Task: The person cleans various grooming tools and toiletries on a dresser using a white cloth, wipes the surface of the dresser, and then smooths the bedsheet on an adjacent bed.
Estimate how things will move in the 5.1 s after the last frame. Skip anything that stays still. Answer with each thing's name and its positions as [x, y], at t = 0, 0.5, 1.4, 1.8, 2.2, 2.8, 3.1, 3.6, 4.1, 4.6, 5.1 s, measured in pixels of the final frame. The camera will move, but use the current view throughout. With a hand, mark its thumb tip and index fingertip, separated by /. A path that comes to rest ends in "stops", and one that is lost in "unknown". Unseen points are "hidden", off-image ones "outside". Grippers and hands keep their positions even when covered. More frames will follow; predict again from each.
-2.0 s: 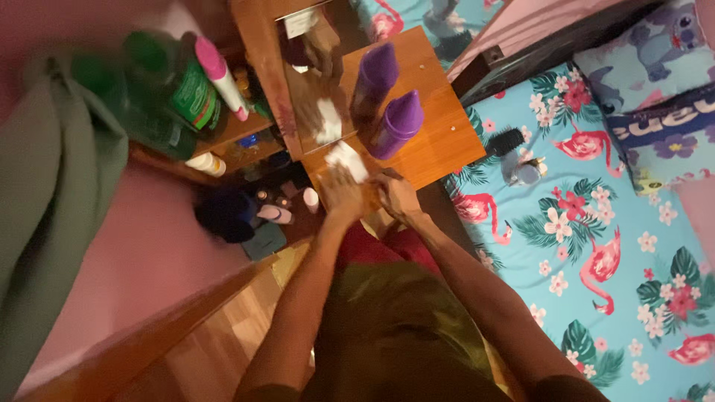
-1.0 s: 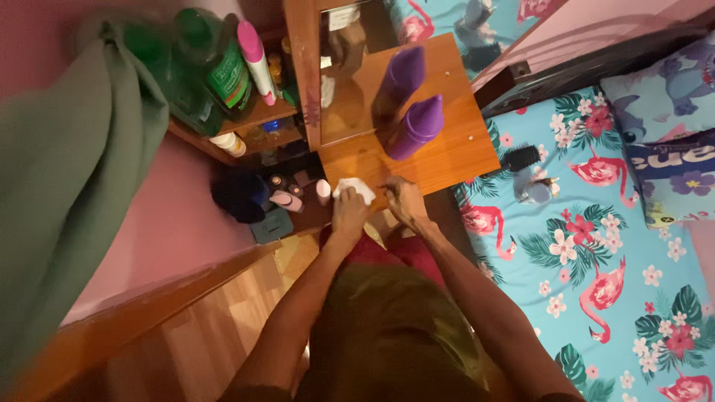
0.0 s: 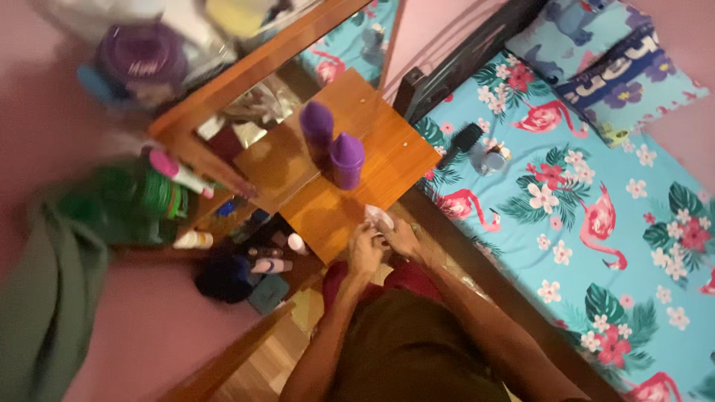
white cloth: [379, 219] [454, 200] hidden hidden hidden [457, 165] hidden hidden hidden hidden hidden
purple bottle with pointed cap: [346, 161] [346, 161] [346, 161] [346, 161] [346, 161] [346, 161] [346, 161] [346, 161] [370, 158] [397, 133] [408, 128]
clear cup of toiletries: [493, 159] [493, 159] [493, 159] [493, 159] [499, 152] [492, 188] [461, 168] [406, 145] [411, 129] [403, 110] [398, 106]
left hand: [375, 239]/[378, 228] [444, 215]/[449, 207] [502, 128]/[503, 131] [508, 122]/[499, 130] [504, 134]/[505, 134] [461, 163]/[463, 166] [431, 173]/[434, 177] [385, 185]/[376, 191] [391, 164]/[374, 158] [422, 130]/[396, 123] [434, 124]/[401, 116]
right hand: [377, 221]/[377, 216] [460, 198]/[452, 197] [554, 147]/[549, 142] [534, 144]/[529, 144] [520, 146]/[519, 147] [523, 173]/[515, 178] [488, 158]/[486, 156] [426, 131]/[418, 135] [430, 112]/[423, 126] [425, 90]/[421, 111] [419, 87]/[417, 97]

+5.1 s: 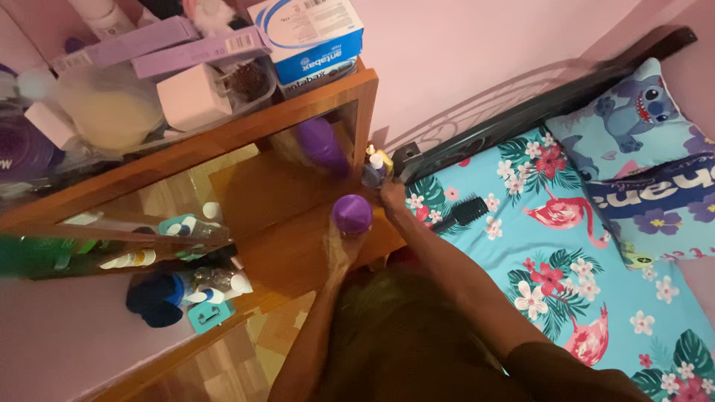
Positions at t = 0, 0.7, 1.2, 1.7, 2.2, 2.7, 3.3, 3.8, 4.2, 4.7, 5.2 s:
white cloth: hidden hidden hidden hidden hidden hidden [349, 248] [348, 249] [348, 245] [352, 254] [376, 281]
purple bottle with pointed cap: [352, 216] [348, 214] [354, 217] [381, 199] [400, 139] [370, 131] [363, 151] stops
clear cup of toiletries: [377, 169] [394, 204] [387, 226] [385, 222] [385, 222] [385, 222] [385, 222] [376, 207] [371, 196] stops
left hand: [369, 228]/[341, 208] [364, 230]/[345, 212] [355, 239]/[331, 208] [369, 228]/[350, 183] [365, 208]/[359, 209] [363, 205]/[363, 208] [355, 221]/[357, 220] [368, 227]/[370, 221] [363, 215]/[363, 208] [364, 234]/[369, 229] [385, 266]/[400, 262]
right hand: [385, 170]/[385, 176] [404, 207]/[401, 213] [390, 236]/[401, 215] [357, 225]/[381, 184] [390, 158]/[414, 127] [364, 151]/[375, 120] [410, 182]/[410, 175] [396, 217]/[395, 206] [386, 205]/[387, 198] [394, 219]/[394, 209] [433, 273]/[430, 264]

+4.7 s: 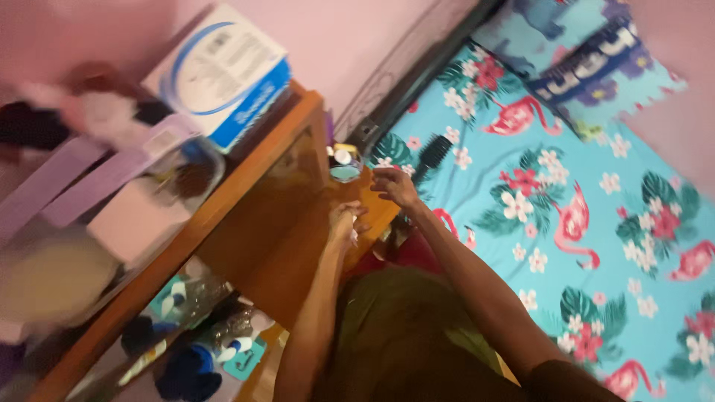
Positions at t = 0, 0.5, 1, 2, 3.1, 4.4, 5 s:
white cloth: [354, 233] [389, 247] [426, 247] [438, 211] [371, 393] hidden hidden
black hairbrush: [431, 155] [431, 155] [431, 155] [448, 153] [413, 208] outside outside
left hand: [357, 209]/[359, 203] [391, 230]/[402, 220] [429, 217]/[435, 216] [439, 186]/[441, 190] [380, 317]/[356, 257] unknown
right hand: [380, 183]/[375, 173] [436, 216]/[429, 209] [459, 207]/[451, 196] [441, 169]/[443, 171] [472, 219]/[463, 181] outside unknown

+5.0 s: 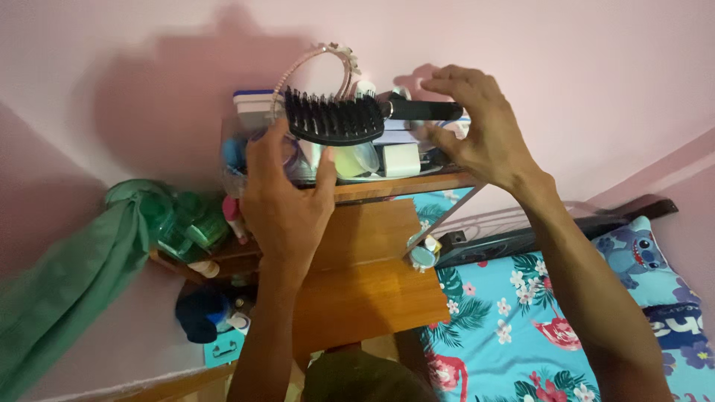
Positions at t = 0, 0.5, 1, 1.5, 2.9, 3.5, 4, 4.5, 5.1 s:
black hairbrush: [363, 116] [359, 134] hidden hidden hidden hidden hidden hidden hidden
blue flamingo-print bedsheet: [514, 329] [514, 329] [514, 329] [514, 329] [514, 329] outside [524, 401] outside outside
left hand: [333, 155]/[290, 122] [429, 262]/[431, 266] outside outside [524, 389]/[526, 390] [457, 358]/[463, 352] [457, 345]/[457, 341] stops
right hand: [416, 139]/[424, 89] [480, 252]/[477, 242] outside outside [506, 384]/[501, 377] [449, 321]/[457, 308] [453, 296]/[454, 291] [450, 305]/[452, 300] [453, 306]/[454, 305]

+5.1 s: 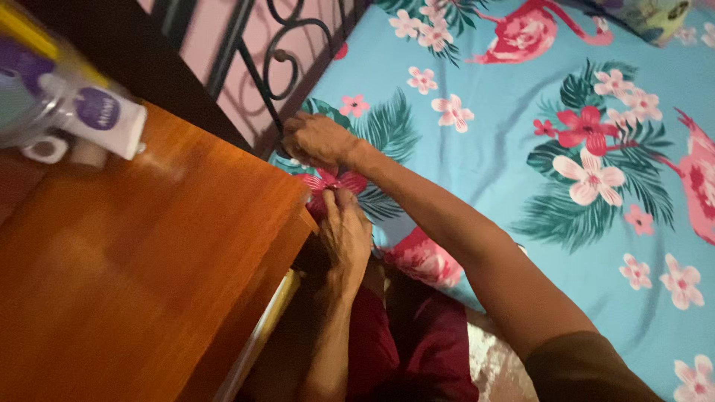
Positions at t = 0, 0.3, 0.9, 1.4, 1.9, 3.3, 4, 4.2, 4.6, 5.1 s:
blue flamingo-print bedsheet: [536, 168] [528, 180] [530, 174] [638, 138] [654, 119] [603, 100] outside outside [657, 89] [568, 52]
left hand: [354, 200]/[348, 198] [353, 201]/[346, 196] [355, 193]/[343, 172] [341, 129]/[321, 109] [326, 130]/[304, 107] [307, 95]/[304, 96] [388, 130]/[381, 119] [385, 124]/[381, 117] [364, 122]/[356, 117] [332, 138]/[304, 109]
right hand: [302, 160]/[300, 156] [302, 165]/[287, 145] [297, 147]/[276, 134] [392, 124]/[390, 121] [405, 129]/[397, 124] [384, 123]/[374, 114] [331, 147]/[330, 118] [321, 145]/[332, 128] [318, 170]/[324, 152] [309, 148]/[303, 133]

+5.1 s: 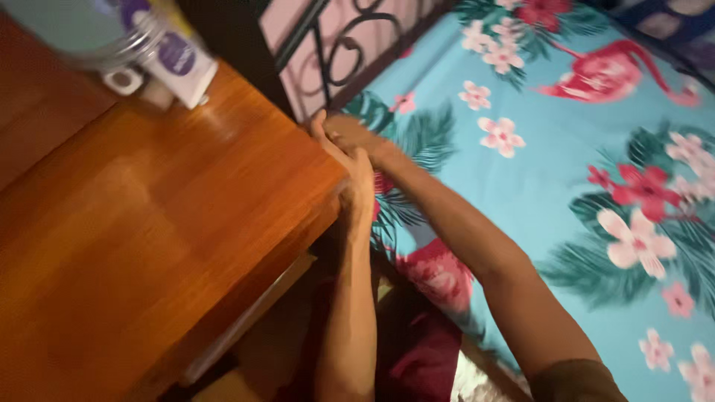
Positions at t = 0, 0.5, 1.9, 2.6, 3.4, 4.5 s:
blue flamingo-print bedsheet: [559, 190] [498, 141] [595, 190] outside outside hidden
left hand: [346, 151]/[326, 117] [315, 153]/[298, 142] [391, 192]/[374, 172] [684, 391]/[680, 378] outside unknown
right hand: [324, 151]/[322, 134] [317, 136]/[310, 133] [348, 159]/[341, 132] outside outside unknown

